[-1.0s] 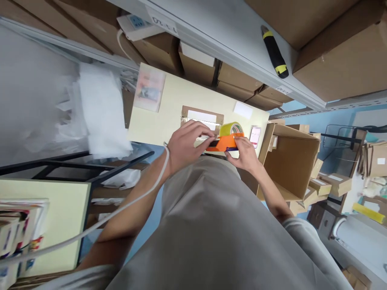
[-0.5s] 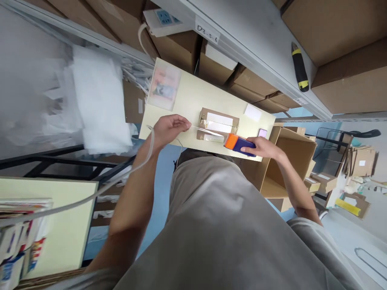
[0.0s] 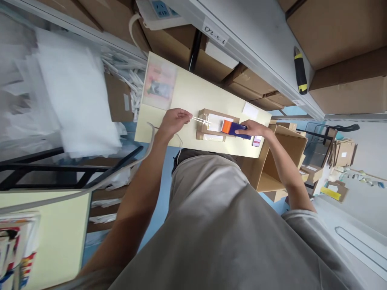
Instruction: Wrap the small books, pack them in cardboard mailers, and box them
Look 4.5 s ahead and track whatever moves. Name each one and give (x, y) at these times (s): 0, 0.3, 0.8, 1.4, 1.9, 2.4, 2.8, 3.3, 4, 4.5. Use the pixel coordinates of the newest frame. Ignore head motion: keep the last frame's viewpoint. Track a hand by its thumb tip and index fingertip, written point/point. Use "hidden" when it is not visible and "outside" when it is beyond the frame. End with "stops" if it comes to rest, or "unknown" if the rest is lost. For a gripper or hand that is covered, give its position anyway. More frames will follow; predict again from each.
orange and blue tape dispenser: (236, 130) (235, 129) (234, 129) (233, 129) (234, 128) (234, 128) (234, 129) (234, 129) (259, 143) (243, 135)
small cardboard mailer box: (215, 126) (215, 126) (216, 126) (219, 127) (219, 127) (219, 128) (218, 128) (217, 128) (223, 131) (221, 130)
left hand: (192, 117)/(190, 117) (193, 118)/(192, 118) (199, 120)/(198, 119) (204, 119)/(200, 119) (202, 120)/(201, 119) (201, 120)/(200, 117) (200, 119)/(200, 118) (199, 119)/(199, 117) (206, 121)/(206, 118) (202, 120)/(201, 118)
right hand: (231, 135)/(241, 135) (230, 135)/(240, 135) (230, 133)/(235, 133) (229, 133)/(235, 133) (229, 131)/(236, 131) (229, 132)/(235, 130) (230, 132)/(234, 130) (230, 133)/(233, 130) (255, 147)/(259, 150) (242, 138)/(243, 137)

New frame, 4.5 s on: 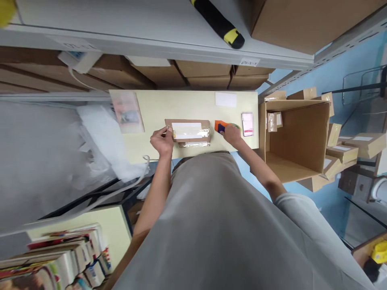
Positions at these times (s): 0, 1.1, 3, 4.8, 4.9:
small cardboard mailer box: (189, 132) (184, 130) (180, 128) (173, 128) (175, 127)
left hand: (168, 129)/(168, 127) (184, 130)/(165, 127) unknown
right hand: (223, 132)/(227, 130) (192, 127)/(203, 124) (195, 133)/(198, 131) (200, 134)/(201, 132) (203, 132)/(204, 130)

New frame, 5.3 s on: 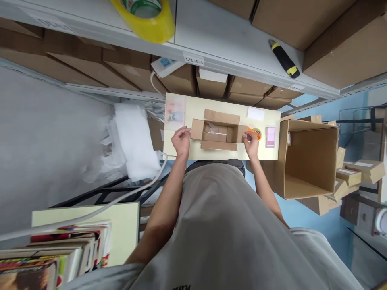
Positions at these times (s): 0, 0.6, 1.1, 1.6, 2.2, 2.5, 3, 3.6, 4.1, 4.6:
small book in white foam wrap: (175, 111) (174, 110) (177, 97) (238, 138) (224, 129) (220, 130) (216, 134) (224, 131) (224, 131) hidden
left hand: (188, 133)/(190, 128) (183, 115)/(166, 114) (176, 107)/(172, 109) (222, 141)/(222, 141) (220, 133)/(217, 108) (212, 128)/(218, 124) (208, 138)/(211, 135) (213, 151)/(213, 132) (215, 130)/(206, 108) (205, 132)/(207, 130)
right hand: (245, 135)/(244, 133) (246, 139)/(245, 137) (231, 130)/(232, 127) (231, 131)/(228, 129) (230, 135)/(222, 130) (227, 131)/(220, 129) (220, 136)/(218, 136) (226, 154)/(231, 138) (231, 128)/(240, 118) (235, 134)/(233, 135)

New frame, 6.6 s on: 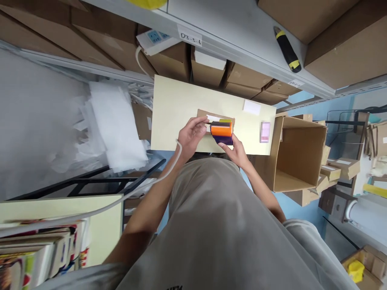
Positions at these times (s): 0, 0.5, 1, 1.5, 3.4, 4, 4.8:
orange and blue tape dispenser: (222, 132) (223, 138) (219, 140) (231, 127) (254, 134) (240, 130) (249, 126)
small cardboard mailer box: (208, 119) (208, 119) (208, 119) (208, 119) (220, 126) stops
left hand: (206, 127)/(209, 118) (218, 135)/(213, 133) (212, 130)/(209, 131) (191, 116)/(189, 118) (197, 123)/(194, 124) (197, 123)/(195, 123) (197, 124)/(192, 120)
right hand: (217, 141)/(218, 135) (224, 151)/(225, 147) (219, 148)/(226, 147) (225, 131)/(238, 134) (251, 138)/(260, 141) (238, 133)/(239, 133) (243, 127)/(244, 123)

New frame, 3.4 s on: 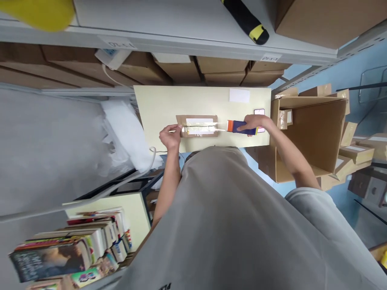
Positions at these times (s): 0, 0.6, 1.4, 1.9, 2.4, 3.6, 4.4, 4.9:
orange and blue tape dispenser: (241, 127) (231, 123) (239, 117) stops
left hand: (180, 125)/(178, 126) (179, 125)/(177, 126) (180, 126)/(175, 122) (200, 126)/(181, 120) (182, 125)/(179, 123) (183, 128)/(183, 124) (197, 136)/(178, 120) (197, 136)/(180, 120)
right hand: (235, 134)/(247, 135) (226, 128)/(228, 127) (227, 122)/(230, 116) (206, 123)/(219, 115) (217, 124)/(220, 120) (217, 124)/(218, 127) (211, 131)/(217, 127) (212, 131)/(218, 127)

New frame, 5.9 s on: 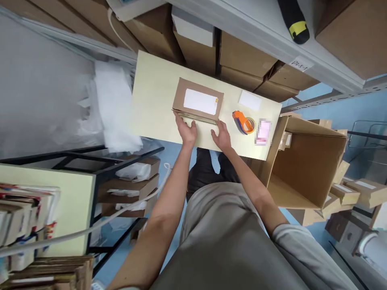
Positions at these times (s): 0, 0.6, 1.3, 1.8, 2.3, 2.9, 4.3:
orange and blue tape dispenser: (243, 122) (237, 119) (229, 140) (230, 148) (231, 150) (243, 131) (231, 135)
small cardboard mailer box: (199, 101) (196, 97) (196, 97) (196, 97) (196, 97) (196, 97) (194, 92)
right hand: (213, 130)/(215, 119) (235, 126)/(236, 124) (226, 150)/(225, 149) (232, 157)/(231, 151) (232, 157)/(239, 156) (239, 139)/(247, 139) (225, 141)/(231, 142)

